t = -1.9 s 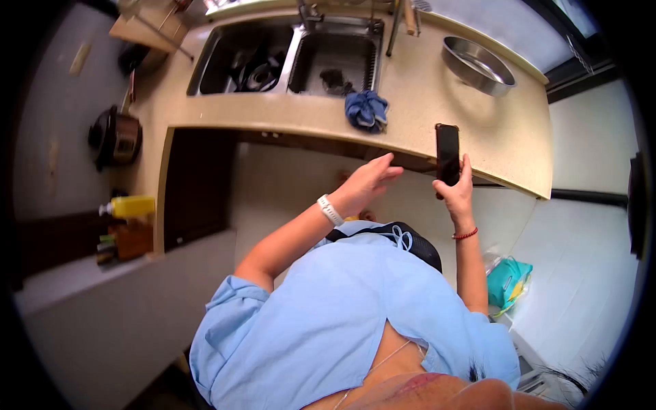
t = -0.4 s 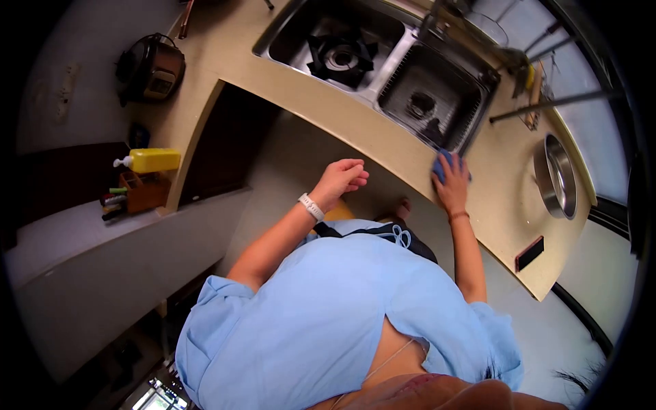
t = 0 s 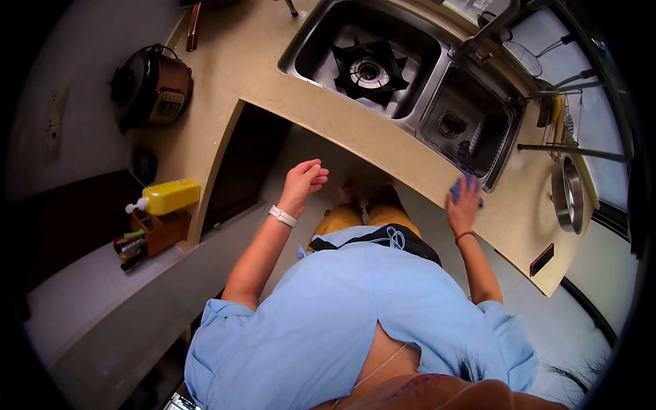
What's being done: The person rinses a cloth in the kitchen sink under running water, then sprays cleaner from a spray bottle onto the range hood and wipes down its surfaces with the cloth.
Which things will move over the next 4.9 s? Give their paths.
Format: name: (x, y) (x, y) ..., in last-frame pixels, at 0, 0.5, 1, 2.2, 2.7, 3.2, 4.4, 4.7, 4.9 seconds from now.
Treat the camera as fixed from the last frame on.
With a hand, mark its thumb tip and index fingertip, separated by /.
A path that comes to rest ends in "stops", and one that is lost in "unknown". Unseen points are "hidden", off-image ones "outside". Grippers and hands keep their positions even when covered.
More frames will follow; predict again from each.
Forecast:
blue cleaning cloth: (466, 191) (325, 96) (295, 40) outside (425, 32) (375, 98) (403, 7) stops
metal faucet lever: (483, 63) (483, 63) (483, 63) (483, 63) (483, 63) (483, 63) (483, 52) (485, 54) (485, 46)
left hand: (317, 165)/(320, 162) (295, 128)/(299, 127) (244, 86)/(244, 83) (260, 76)/(252, 63) (261, 75)/(255, 62) (263, 74)/(260, 64) (410, 22)/(410, 22) (412, 22)/(411, 21) (415, 26)/(417, 26)
right hand: (451, 193)/(463, 176) (325, 128)/(313, 112) (315, 55)/(323, 47) (326, 11)/(321, 5) (435, 60)/(435, 54) (386, 99)/(388, 106) (490, 53)/(491, 54) (489, 56)/(493, 60) (443, 39)/(439, 50)

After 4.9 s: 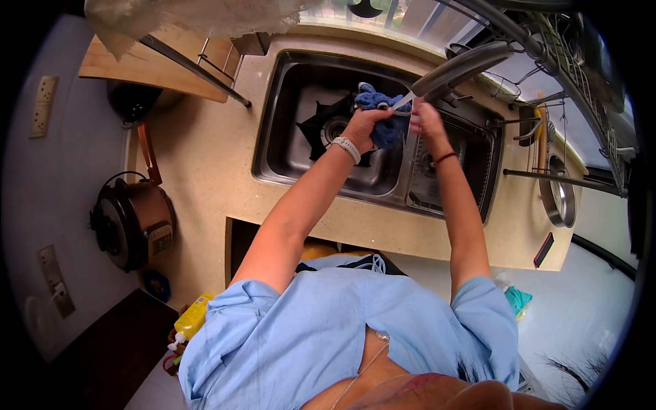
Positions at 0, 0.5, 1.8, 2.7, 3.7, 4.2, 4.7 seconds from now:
blue cleaning cloth: (382, 115) (372, 123) (379, 130) (390, 124) (386, 119) (381, 107) (381, 134)
left hand: (389, 108)/(390, 104) (354, 100)/(379, 105) (358, 113)/(379, 126) (380, 106)/(383, 104) (368, 101)/(372, 102) (364, 99)/(372, 104) (376, 110)/(383, 112)
right hand: (416, 98)/(412, 106) (353, 139)/(353, 122) (354, 137)/(363, 130) (402, 97)/(397, 97) (412, 102)/(404, 100) (370, 105)/(376, 110) (392, 102)/(394, 99)

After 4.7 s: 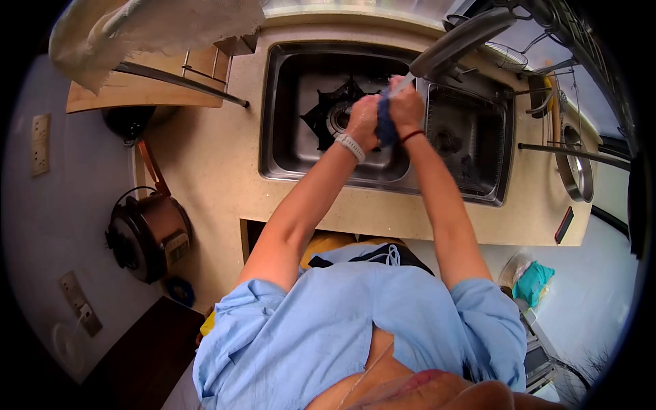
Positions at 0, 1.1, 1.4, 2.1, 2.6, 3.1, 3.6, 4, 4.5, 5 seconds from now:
blue cleaning cloth: (385, 119) (390, 122) (374, 114) (386, 117) (378, 112) (388, 110) (383, 99) (392, 102) (388, 106) (370, 147)
left hand: (377, 94)/(384, 95) (373, 78)/(381, 88) (361, 98)/(382, 105) (382, 109)/(389, 101) (358, 89)/(380, 95) (396, 103)/(386, 98) (383, 86)/(384, 90) (391, 98)/(391, 101) (394, 118)/(392, 110) (383, 147)/(388, 130)
right hand: (393, 83)/(395, 80) (395, 87)/(389, 85) (374, 107)/(369, 101) (395, 87)/(392, 89) (376, 108)/(377, 97) (395, 92)/(383, 99) (393, 95)/(391, 96) (420, 90)/(399, 93) (461, 80)/(474, 66) (386, 131)/(381, 118)

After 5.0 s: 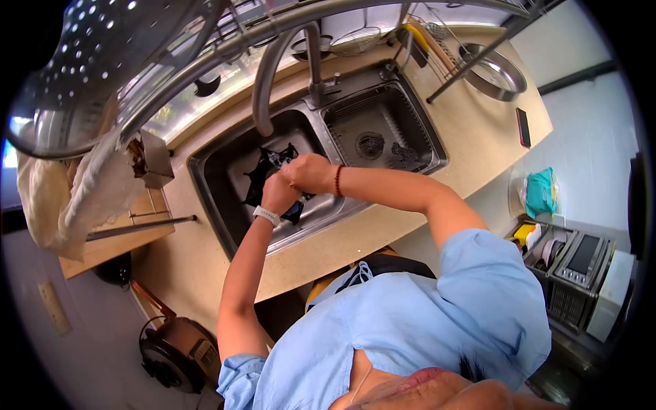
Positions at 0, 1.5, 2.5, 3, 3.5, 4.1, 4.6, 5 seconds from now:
blue cleaning cloth: (292, 200) (295, 192) (300, 211) (281, 229) (300, 226) (283, 316) outside outside
left hand: (303, 193)/(299, 177) (294, 199)/(286, 196) (296, 221)/(291, 211) (278, 216)/(276, 208) (290, 287)/(267, 282) (351, 371)/(339, 372) outside outside
right hand: (295, 181)/(285, 173) (294, 213)/(293, 209) (302, 216)/(302, 211) (284, 241)/(285, 232) (314, 229)/(303, 212) (284, 314)/(291, 302) outside outside

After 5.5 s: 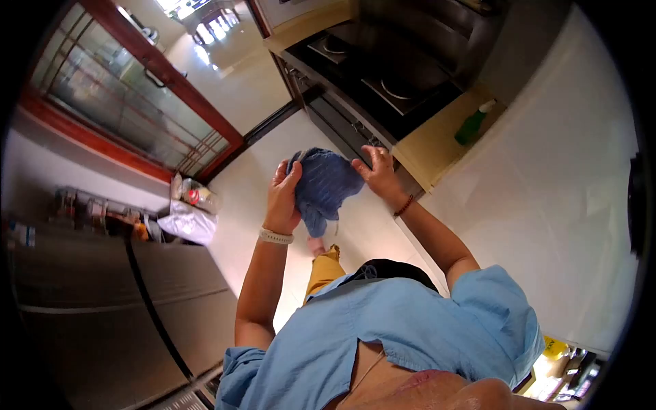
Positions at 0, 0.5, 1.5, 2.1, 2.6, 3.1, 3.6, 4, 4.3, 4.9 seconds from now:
blue cleaning cloth: (323, 184) (317, 59) (298, 43) (297, 37) stops
green spray bottle: (474, 124) (474, 124) (474, 124) (432, 72) (339, 26) (362, 16) (371, 9) (374, 14) (391, 23) (416, 33)
left hand: (296, 162)/(302, 158) (326, 63)/(333, 59) (303, 33)/(301, 31) (320, 25)/(323, 18) (328, 27)/(338, 31) (306, 32)/(306, 31) stops
right hand: (351, 163)/(367, 149) (339, 69)/(328, 65) (462, 109)/(473, 120) (437, 56)/(443, 60) (343, 3)/(350, 4) (353, 10)/(360, 7) (364, 7)/(369, 1) (366, 11)/(372, 6) (381, 20)/(389, 15) (410, 30)/(417, 22)

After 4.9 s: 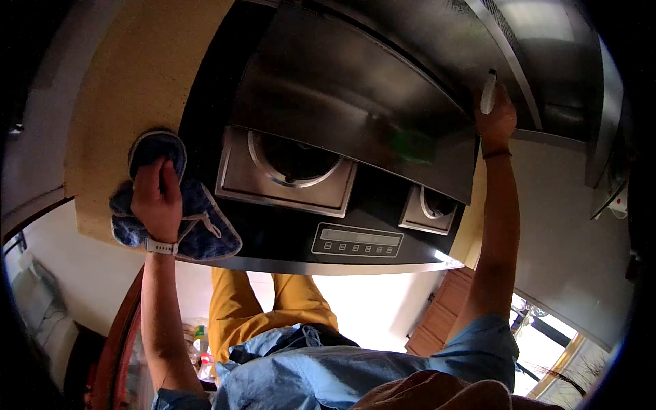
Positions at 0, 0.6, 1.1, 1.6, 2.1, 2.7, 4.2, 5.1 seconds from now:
blue cleaning cloth: (172, 203) (172, 203) (172, 203) (172, 203) (172, 203) (172, 203) (172, 203) (243, 254)
green spray bottle: (489, 107) (491, 168) (460, 165) (469, 136) (471, 121) (496, 183) (497, 234) (524, 261)
left hand: (167, 165)/(164, 159) (168, 163)/(165, 158) (169, 163)/(168, 160) (169, 164)/(168, 159) (170, 163)/(168, 158) (171, 162)/(168, 157) (170, 162)/(162, 156) (237, 235)/(227, 204)
right hand: (475, 90)/(495, 80) (496, 131)/(502, 133) (433, 121)/(436, 118) (447, 99)/(446, 84) (430, 77)/(429, 62) (500, 142)/(502, 140) (523, 228)/(523, 230) (447, 254)/(458, 222)

